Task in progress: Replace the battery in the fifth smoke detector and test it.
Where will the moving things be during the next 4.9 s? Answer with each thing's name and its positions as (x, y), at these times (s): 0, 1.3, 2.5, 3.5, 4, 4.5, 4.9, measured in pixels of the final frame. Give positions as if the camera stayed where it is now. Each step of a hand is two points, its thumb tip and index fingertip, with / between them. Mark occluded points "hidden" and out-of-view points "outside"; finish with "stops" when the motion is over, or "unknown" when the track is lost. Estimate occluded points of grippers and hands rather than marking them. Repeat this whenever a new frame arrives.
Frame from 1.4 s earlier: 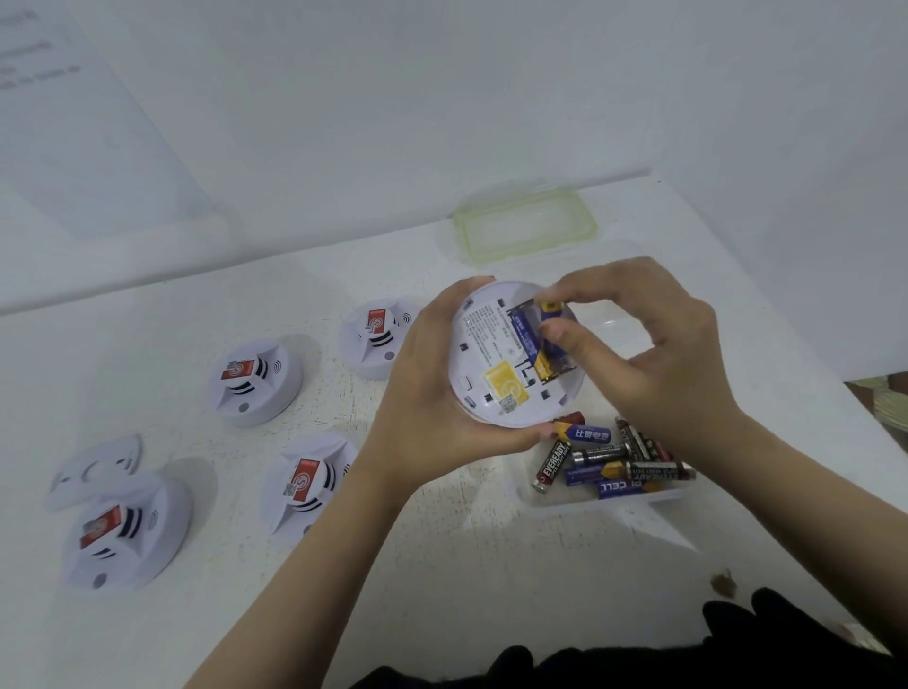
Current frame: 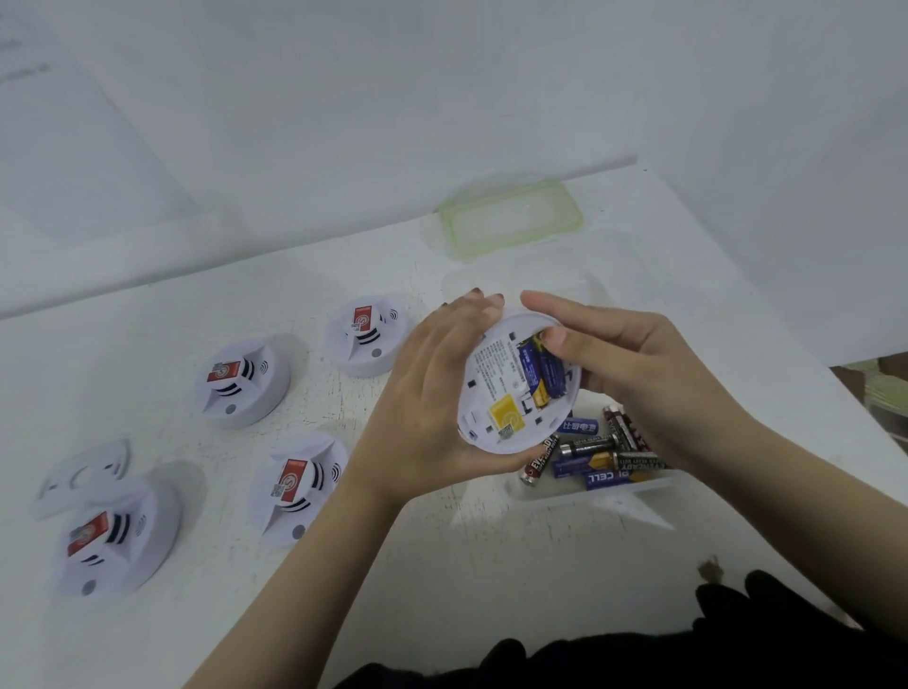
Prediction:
white round smoke detector: (516, 381) (396, 402) outside outside outside outside outside
blue and yellow AA battery: (549, 364) (426, 385) outside hidden hidden hidden hidden
white plastic mounting plate: (81, 477) (81, 477) (93, 476) outside outside outside outside
left hand: (549, 430)/(502, 309) (434, 465)/(357, 322) outside outside outside outside outside
right hand: (555, 337)/(521, 298) (422, 360)/(391, 320) (66, 514)/(89, 469) outside outside outside outside

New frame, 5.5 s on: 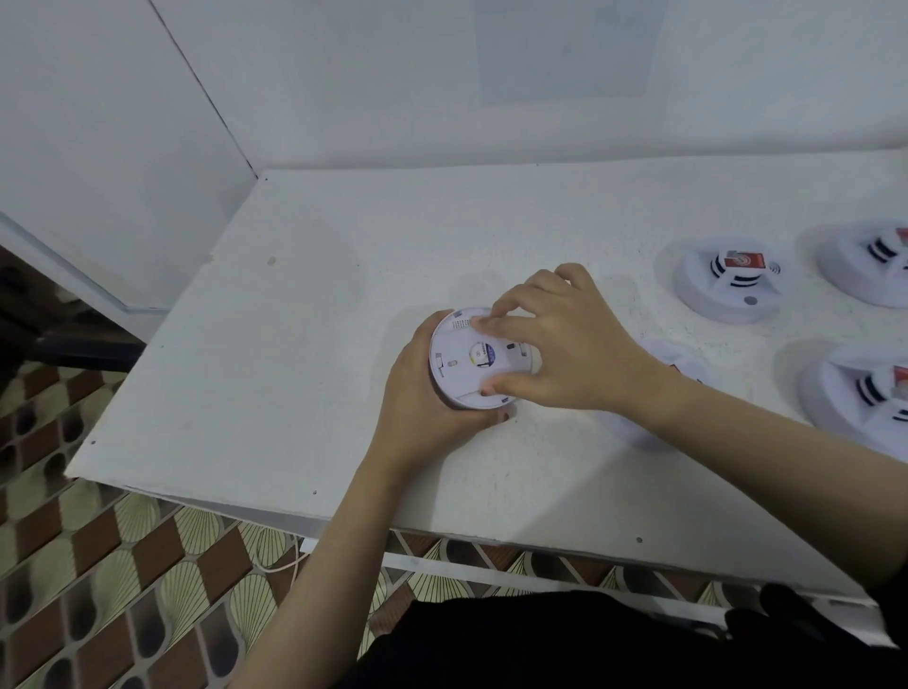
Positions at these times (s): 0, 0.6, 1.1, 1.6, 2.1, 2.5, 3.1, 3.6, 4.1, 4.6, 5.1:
white round smoke detector: (477, 359) (475, 358) (476, 359) (478, 354) (529, 306) (551, 297) (561, 303) (562, 304) (564, 303) (560, 304) (547, 311)
left hand: (511, 402)/(479, 314) (510, 397)/(473, 318) (502, 388)/(473, 320) (515, 378)/(469, 311) (558, 363)/(494, 269) (575, 357)/(521, 259) (587, 360)/(526, 261) (588, 365)/(529, 259) (588, 365)/(528, 259) (572, 373)/(531, 262) (546, 384)/(520, 263)
right hand: (478, 381)/(478, 329) (472, 379)/(485, 324) (471, 378)/(494, 332) (473, 369)/(476, 316) (546, 296)/(513, 269) (572, 307)/(561, 234) (565, 348)/(566, 245) (566, 350)/(567, 247) (569, 351)/(567, 248) (574, 351)/(565, 247) (586, 342)/(562, 253)

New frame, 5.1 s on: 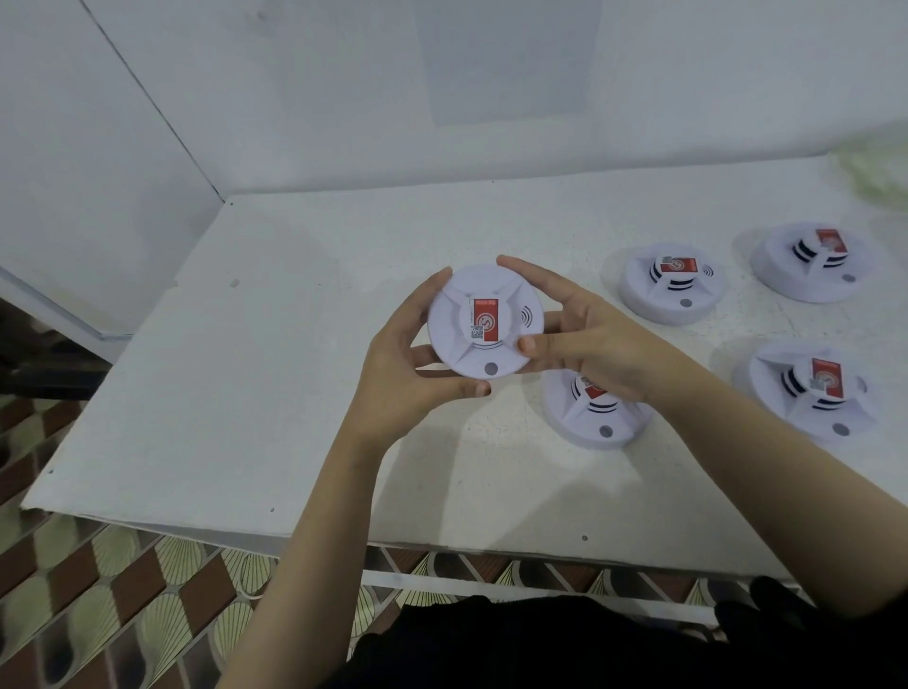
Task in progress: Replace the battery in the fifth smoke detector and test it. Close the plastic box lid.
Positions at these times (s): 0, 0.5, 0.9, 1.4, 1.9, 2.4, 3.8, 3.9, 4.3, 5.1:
white round smoke detector: (485, 321) (485, 324) (484, 324) (482, 327) (480, 329) (477, 333) (508, 285) (512, 289) stops
left hand: (489, 391)/(457, 277) (484, 390)/(453, 282) (483, 390)/(449, 281) (483, 393)/(450, 283) (481, 391)/(447, 284) (478, 397)/(444, 289) (510, 331)/(484, 269) (523, 330)/(494, 278) (530, 326)/(498, 272) outside
right hand: (521, 349)/(497, 266) (517, 353)/(492, 270) (512, 354)/(489, 274) (511, 354)/(489, 277) (508, 357)/(488, 278) (508, 357)/(489, 279) (531, 294)/(527, 256) (534, 296)/(531, 266) (549, 295)/(556, 262) outside

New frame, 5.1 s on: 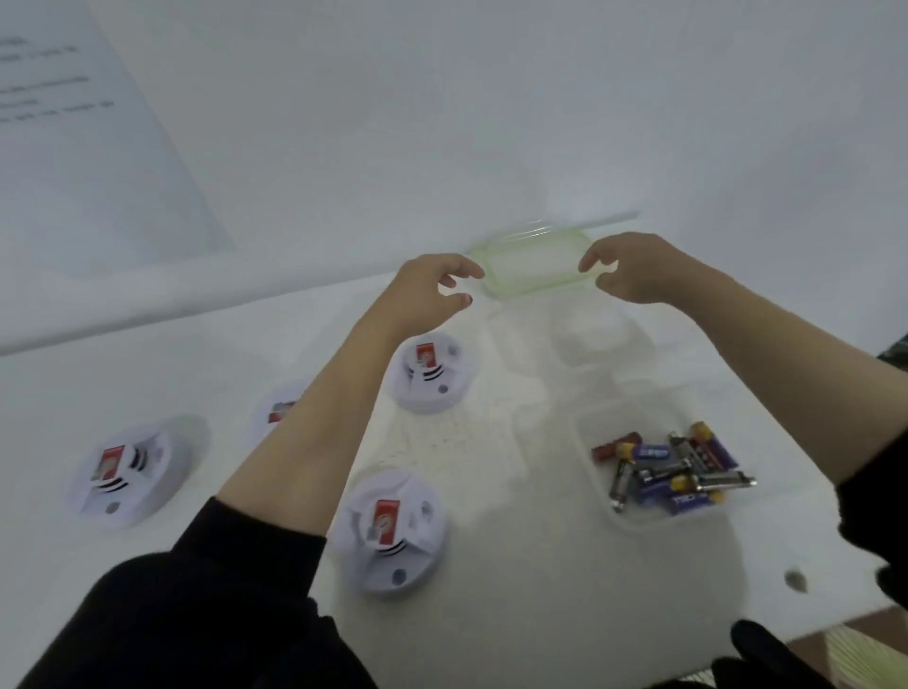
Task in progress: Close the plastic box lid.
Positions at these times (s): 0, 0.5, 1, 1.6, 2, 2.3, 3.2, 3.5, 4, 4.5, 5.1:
clear lid with green rim: (532, 259) (545, 257) (549, 250) (594, 202) (607, 298) (607, 318) (602, 315) (601, 309) (603, 306) (603, 308) (597, 304)
left hand: (466, 297)/(482, 277) (466, 297)/(489, 276) (487, 266)/(487, 262) (506, 211)/(511, 215) (538, 298)/(523, 304) (546, 314)/(529, 331) (543, 315)/(522, 326) (545, 300)/(522, 276) (605, 353)/(556, 276) (593, 350)/(556, 276) (590, 313)/(573, 289)
right hand: (602, 275)/(579, 269) (621, 266)/(589, 265) (617, 254)/(610, 253) (691, 182)/(680, 170) (675, 267)/(673, 257) (666, 288)/(659, 269) (667, 287)/(662, 259) (668, 292)/(652, 256) (642, 349)/(633, 276) (645, 337)/(627, 281) (654, 335)/(641, 296)

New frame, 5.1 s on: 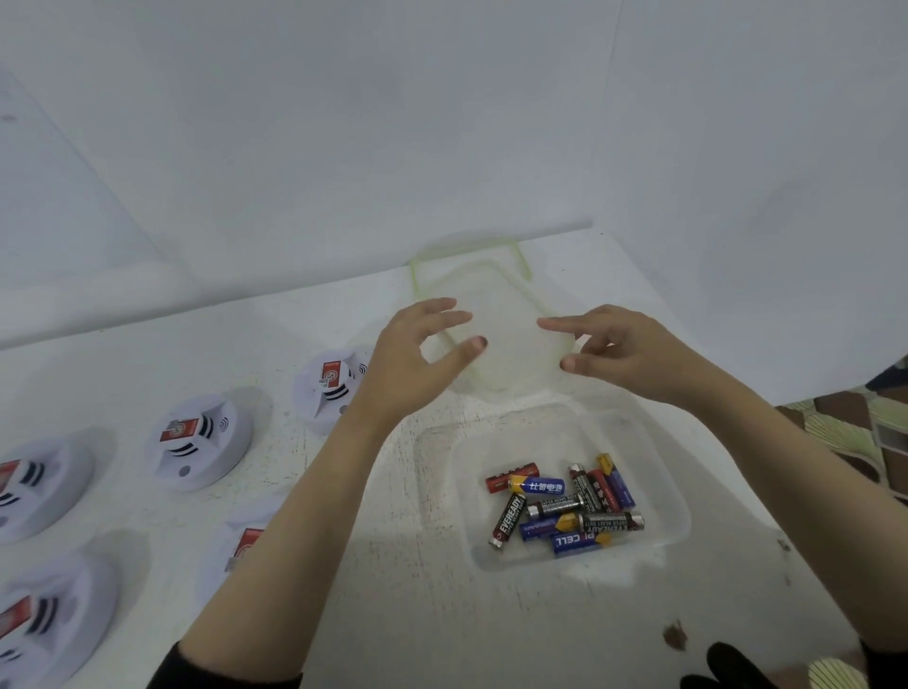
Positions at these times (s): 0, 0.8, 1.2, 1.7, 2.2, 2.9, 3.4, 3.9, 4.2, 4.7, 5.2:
clear lid with green rim: (499, 327) (499, 330) (498, 347) (505, 344) (482, 350) (475, 336) (492, 325) (506, 327) stops
clear lid with green rim: (468, 264) (468, 264) (468, 264) (468, 264) (468, 264) (468, 264) (468, 264) (468, 264) (468, 264) (472, 263) (494, 214)
empty clear plastic box: (499, 340) (498, 343) (498, 358) (505, 356) (482, 361) (476, 349) (490, 340) (506, 342) stops
left hand: (485, 337)/(474, 310) (504, 405)/(484, 312) (469, 364)/(492, 321) (487, 395)/(486, 320) (396, 355)/(439, 303) (490, 408)/(444, 310) (416, 322)/(410, 289) (438, 351)/(444, 318) (422, 310)/(423, 281) (405, 292)/(401, 261) (416, 237)/(437, 198)
right hand: (554, 362)/(538, 321) (519, 388)/(497, 326) (539, 378)/(520, 296) (533, 384)/(524, 301) (541, 390)/(514, 334) (510, 398)/(486, 314) (587, 314)/(541, 288) (565, 297)/(534, 277) (554, 251)/(536, 247) (539, 257)/(535, 247) (564, 213)/(548, 240)

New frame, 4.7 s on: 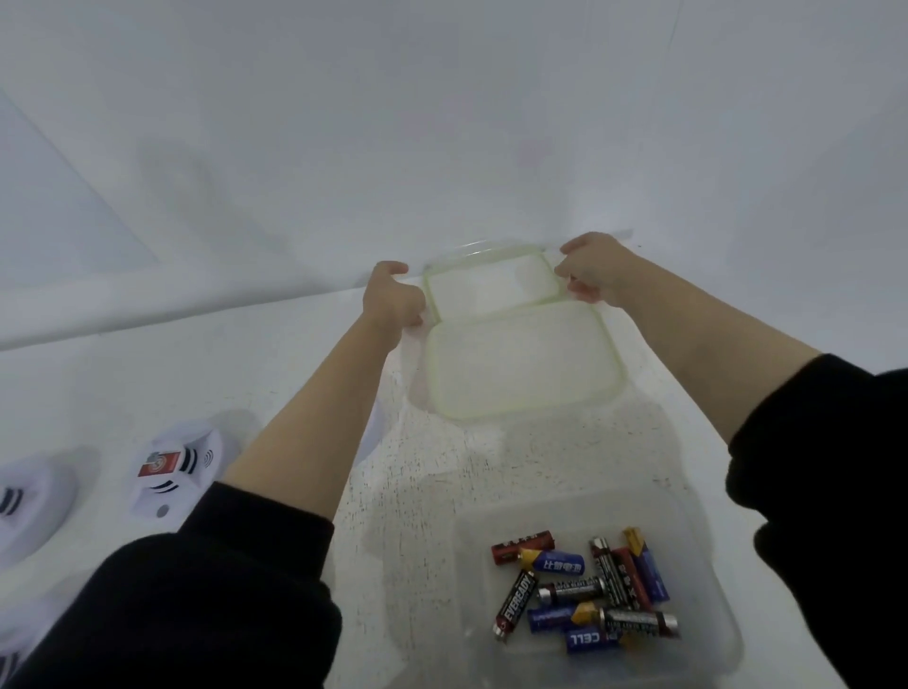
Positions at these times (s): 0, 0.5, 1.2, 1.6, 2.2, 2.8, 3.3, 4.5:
clear lid with green rim: (491, 281) (517, 230) (586, 277) (572, 543) (585, 590) (568, 533) (568, 536) (559, 605)
clear plastic box of batteries: (596, 581) (596, 581) (596, 581) (596, 581) (596, 581) (567, 546) (566, 548) (556, 607)
left hand: (414, 311)/(411, 274) (425, 257)/(450, 214) (418, 303)/(451, 280) (452, 544)/(466, 493) (465, 584)/(465, 538) (454, 510)/(452, 485) (466, 513)/(463, 481) (431, 574)/(548, 524)
right hand: (567, 277)/(563, 263) (600, 229)/(579, 260) (677, 239)/(655, 198) (641, 478)/(620, 429) (666, 535)/(641, 484) (682, 484)/(659, 441) (679, 482)/(655, 436) outside/(576, 599)

